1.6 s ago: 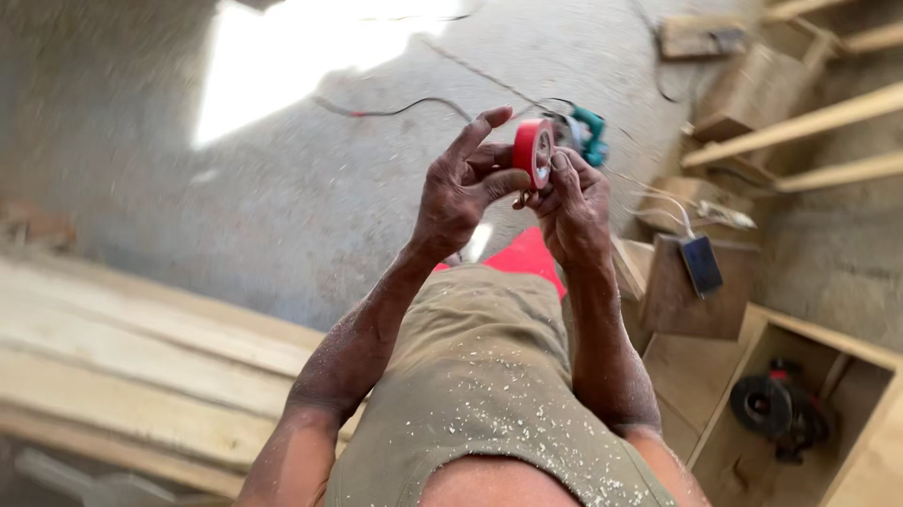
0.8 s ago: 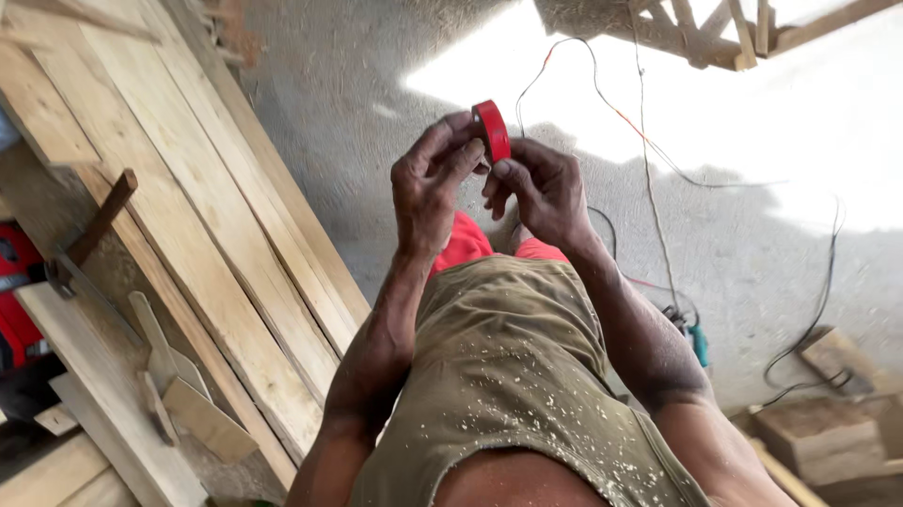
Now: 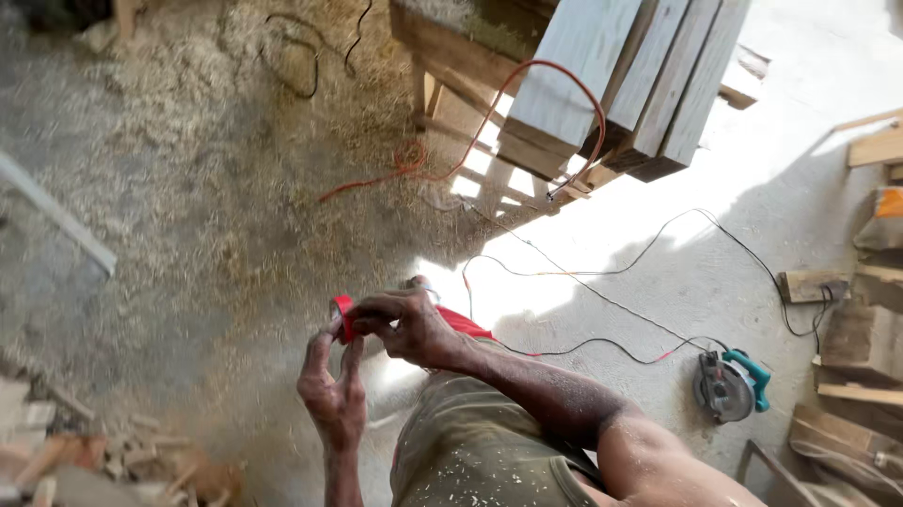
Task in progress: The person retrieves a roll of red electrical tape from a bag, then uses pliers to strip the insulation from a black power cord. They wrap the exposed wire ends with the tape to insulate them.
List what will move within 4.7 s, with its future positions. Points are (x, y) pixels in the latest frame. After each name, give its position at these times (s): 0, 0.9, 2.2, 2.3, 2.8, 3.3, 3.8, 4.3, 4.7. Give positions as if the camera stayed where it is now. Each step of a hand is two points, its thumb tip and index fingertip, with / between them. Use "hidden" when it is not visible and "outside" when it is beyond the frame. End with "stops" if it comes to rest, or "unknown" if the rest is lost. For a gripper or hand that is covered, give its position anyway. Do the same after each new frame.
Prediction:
red electrical tape roll: (341, 318) (216, 87) outside outside outside outside outside (232, 0) outside
left hand: (357, 339)/(341, 320) (214, 110)/(213, 82) outside outside outside outside outside outside outside
right hand: (363, 324)/(350, 317) (227, 94)/(228, 93) outside outside outside outside outside (241, 2)/(245, 13) outside

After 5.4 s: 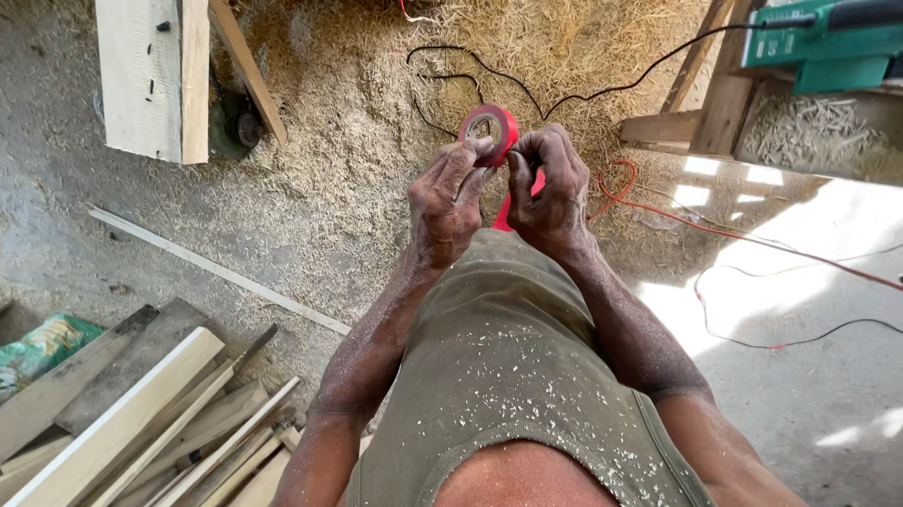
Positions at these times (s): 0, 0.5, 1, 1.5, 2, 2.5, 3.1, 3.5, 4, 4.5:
red electrical tape roll: (488, 135) (535, 3) outside outside outside outside outside outside outside outside
left hand: (487, 170)/(484, 137) (533, 51)/(521, 16) (544, 10)/outside (540, 20)/outside outside outside outside outside outside outside
right hand: (515, 151)/(524, 156) (556, 11)/outside outside outside outside outside outside outside outside outside

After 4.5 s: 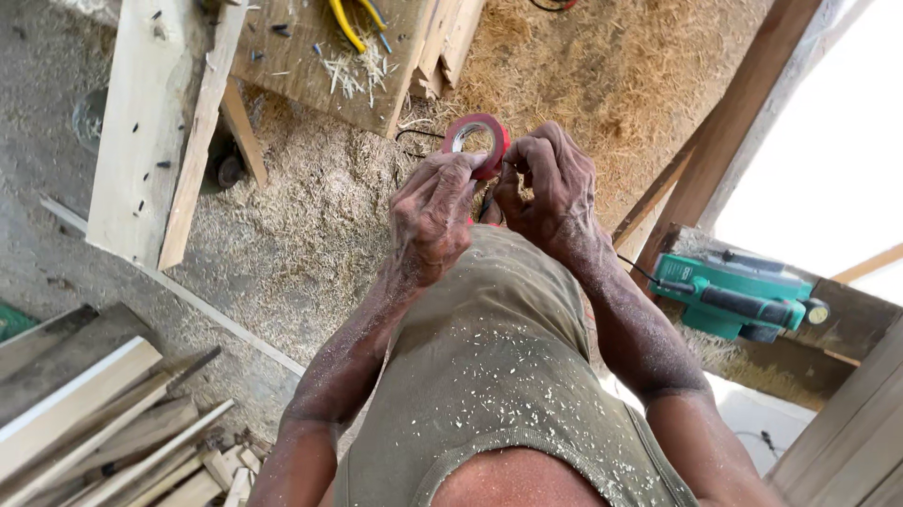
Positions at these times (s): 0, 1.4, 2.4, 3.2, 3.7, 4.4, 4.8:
red electrical tape roll: (476, 146) (417, 70) (398, 45) (403, 10) outside (457, 4) outside
left hand: (475, 179)/(480, 149) (408, 108)/(410, 73) (385, 84)/(382, 52) (387, 55)/(384, 13) (419, 52)/outside (448, 51)/outside (448, 46)/(447, 1)
right hand: (507, 168)/(514, 161) (450, 105)/(454, 98) (422, 83)/(426, 71) (414, 51)/(423, 34) (449, 31)/outside (475, 38)/(487, 25) (474, 40)/(492, 21)

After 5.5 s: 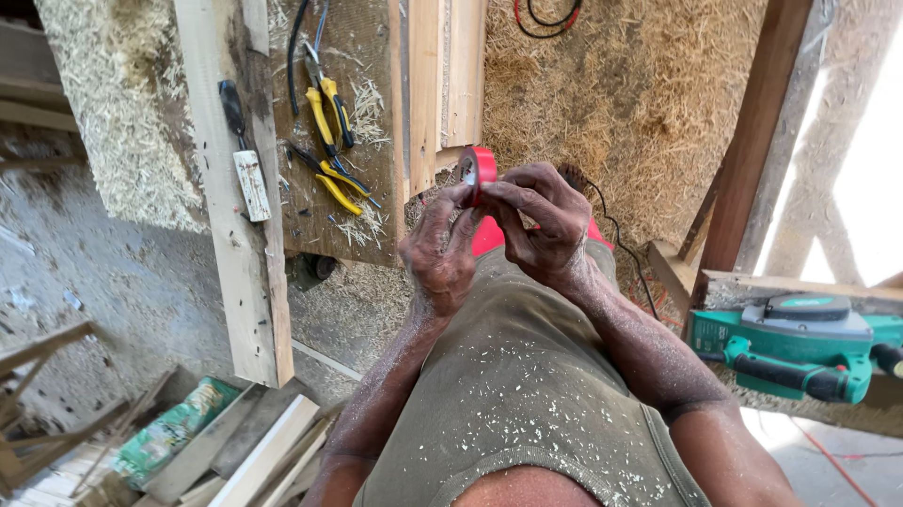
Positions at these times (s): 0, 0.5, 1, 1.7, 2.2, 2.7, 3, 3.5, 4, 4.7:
red electrical tape roll: (477, 176) (522, 166) (549, 154) (484, 220) (463, 275) (538, 327) (612, 328) (577, 284) (511, 270) (566, 282)
left hand: (476, 210)/(463, 184) (520, 192)/(521, 168) (539, 140)/(546, 137) (461, 208)/(472, 206) (440, 265)/(446, 260) (483, 274)/(475, 278) (488, 284)/(488, 272) (458, 330)/(459, 319) (513, 432)/(531, 419) (550, 479)/(568, 471)
right hand: (488, 198)/(489, 182) (534, 184)/(530, 178) (555, 183)/(558, 144) (485, 225)/(472, 211) (474, 291)/(473, 269) (539, 352)/(536, 330) (602, 338)/(615, 328) (572, 295)/(589, 291) (509, 285)/(525, 273) (559, 294)/(578, 288)

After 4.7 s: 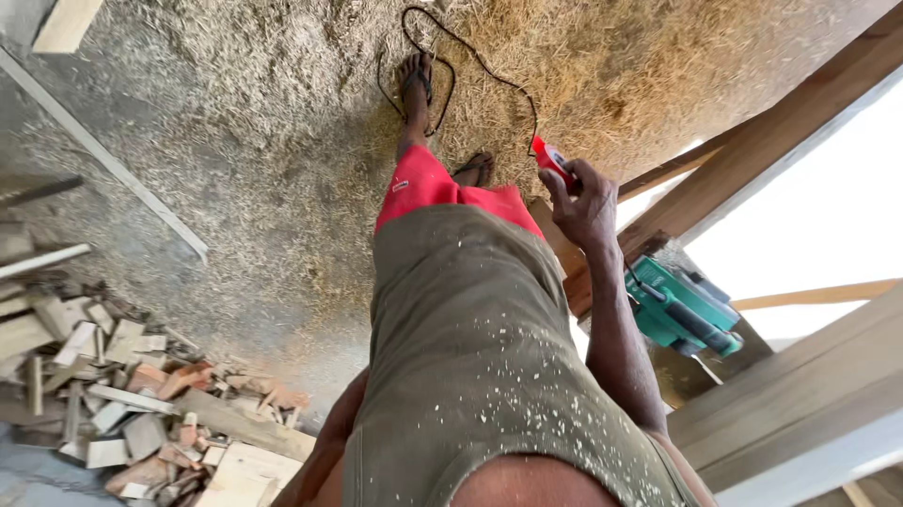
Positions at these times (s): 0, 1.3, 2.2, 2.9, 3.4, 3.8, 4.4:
red electrical tape roll: (555, 165) (429, 273) (439, 404) (495, 481) (585, 481) outside outside
orange power cord with black plug: (612, 415) (612, 415) (612, 415) (639, 477) outside outside outside
left hand: (384, 352)/(401, 350) (307, 221)/(310, 220) (436, 325)/(433, 325) (643, 491)/(643, 484) outside outside outside
right hand: (542, 172)/(558, 178) (426, 260)/(422, 280) (454, 401)/(438, 395) (507, 484)/(499, 467) (591, 487)/(585, 466) outside outside

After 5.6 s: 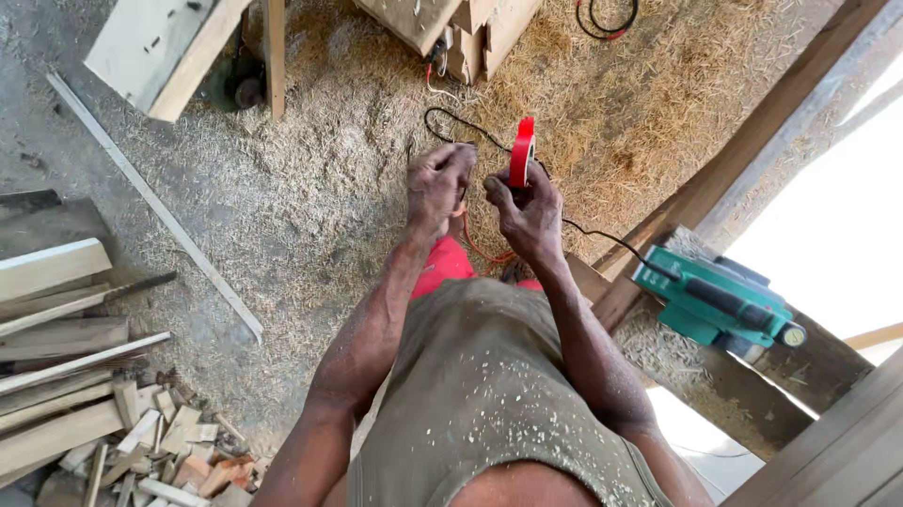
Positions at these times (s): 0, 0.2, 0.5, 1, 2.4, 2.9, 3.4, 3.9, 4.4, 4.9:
red electrical tape roll: (523, 154) (502, 101) (485, 18) outside (386, 81) (401, 28) (393, 8) outside outside (399, 63)
orange power cord with black plug: (464, 208) (463, 157) (439, 104) (397, 85) (373, 107) (382, 100) (380, 96) (382, 96) (388, 95) (388, 90)
left hand: (471, 154)/(473, 153) (466, 111)/(474, 115) (426, 45)/(432, 58) (368, 37)/(380, 47) (354, 49)/(356, 54) (359, 50)/(355, 46) (341, 45)/(345, 44) (357, 61)/(365, 54) (368, 71)/(369, 70) (368, 57)/(369, 51)
right hand: (491, 182)/(500, 176) (464, 129)/(469, 125) (452, 60)/(466, 56) (375, 8)/(378, 4) (388, 94)/(385, 101) (389, 37)/(388, 49) (369, 30)/(375, 25) (366, 28)/(385, 19) (375, 16)/(383, 13) (394, 73)/(387, 91)

